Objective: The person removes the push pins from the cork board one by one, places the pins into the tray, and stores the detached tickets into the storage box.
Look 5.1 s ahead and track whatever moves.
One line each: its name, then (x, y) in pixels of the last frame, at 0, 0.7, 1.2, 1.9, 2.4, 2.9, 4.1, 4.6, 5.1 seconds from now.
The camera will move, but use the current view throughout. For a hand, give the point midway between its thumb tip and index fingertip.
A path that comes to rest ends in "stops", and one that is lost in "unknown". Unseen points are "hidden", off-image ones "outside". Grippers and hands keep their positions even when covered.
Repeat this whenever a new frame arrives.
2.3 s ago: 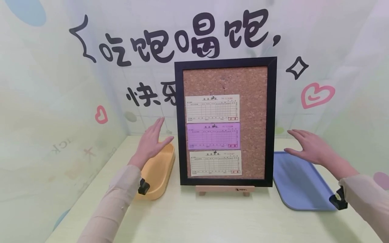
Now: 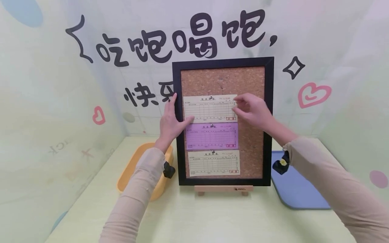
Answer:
small dark push pin: (211, 97) (211, 97) (211, 97) (210, 97) (210, 97) (211, 97) (218, 102) (224, 108) (224, 108)
right hand: (229, 105) (210, 98) (206, 97) (207, 97) (206, 97) (206, 98) (213, 104) (219, 108) (219, 110)

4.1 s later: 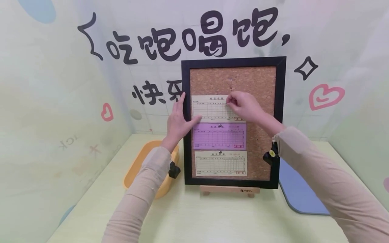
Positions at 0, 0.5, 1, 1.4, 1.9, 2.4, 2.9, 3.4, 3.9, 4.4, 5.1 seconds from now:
cream paper ticket: (219, 109) (219, 109) (219, 109) (219, 109) (219, 109) (219, 108) (219, 109) (219, 109) (218, 106) (205, 103) (182, 120)
small dark push pin: (227, 102) (233, 108) (232, 108) (232, 108) (232, 108) (231, 109) (231, 108) (232, 108) (236, 111) (256, 120) (273, 132)
left hand: (187, 104) (187, 104) (185, 100) (188, 96) (191, 99) (191, 102) (192, 101) (191, 102) (189, 101) (174, 102) (153, 123)
right hand: (222, 104) (228, 108) (227, 110) (227, 110) (227, 110) (227, 109) (226, 109) (226, 109) (231, 111) (251, 120) (269, 134)

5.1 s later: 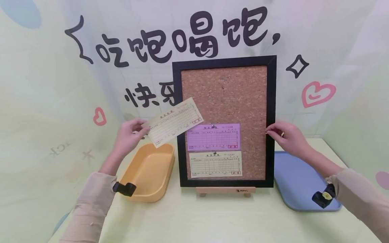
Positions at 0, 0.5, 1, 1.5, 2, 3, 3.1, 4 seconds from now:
cream paper ticket: (175, 122) (160, 135) (153, 154) (150, 160) (153, 168) (159, 172) (158, 173) (156, 171)
small dark push pin: (266, 132) (275, 144) (287, 160) (291, 172) (291, 177) (287, 187) stops
left hand: (145, 126) (132, 142) (127, 162) (125, 169) (133, 174) (144, 180) (144, 180) (148, 172)
right hand: (262, 133) (271, 146) (281, 160) (286, 172) (285, 177) (281, 187) (281, 187) (284, 177)

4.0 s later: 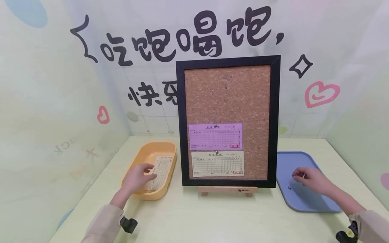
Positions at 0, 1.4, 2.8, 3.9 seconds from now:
left hand: (150, 170) (185, 131) stops
right hand: (287, 178) (227, 140) (213, 126) (212, 126)

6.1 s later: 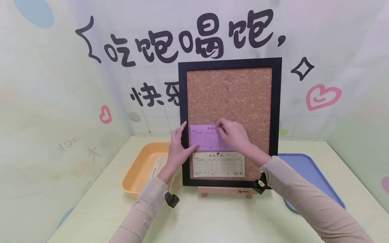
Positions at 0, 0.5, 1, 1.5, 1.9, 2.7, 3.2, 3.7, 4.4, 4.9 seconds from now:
purple paper ticket: (216, 138) (216, 138) (216, 138) (216, 138) (216, 138) (216, 137) (217, 137) (217, 138) (217, 137) (206, 134)
small dark push pin: (217, 127) (217, 132) (222, 140) (223, 142) (224, 141) (224, 142) (223, 138) (223, 138) (226, 141) (243, 148)
left hand: (187, 133) (187, 133) (187, 134) (182, 128) (188, 126) (190, 129) (190, 130) (191, 130) (191, 129) (178, 129)
right hand: (212, 127) (212, 133) (217, 141) (219, 143) (219, 143) (219, 144) (217, 139) (217, 138) (221, 144) (237, 149)

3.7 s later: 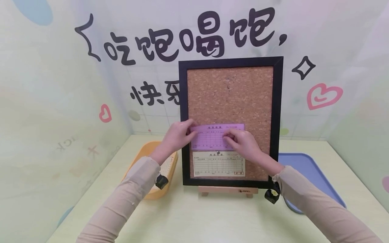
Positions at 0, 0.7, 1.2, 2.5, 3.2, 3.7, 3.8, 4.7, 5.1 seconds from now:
purple paper ticket: (218, 137) (218, 136) (206, 133) (149, 152) (152, 163) (154, 162) (154, 163) (159, 168) (160, 170)
small dark push pin: (224, 137) (227, 141) (243, 147) (268, 159) (282, 166) (287, 170) (289, 171) (292, 186) (291, 186)
left hand: (192, 129) (192, 129) (178, 128) (124, 155) (128, 166) (131, 166) (132, 167) (143, 171) (145, 176)
right hand: (218, 138) (221, 143) (238, 148) (263, 159) (276, 167) (282, 171) (283, 172) (286, 185) (285, 186)

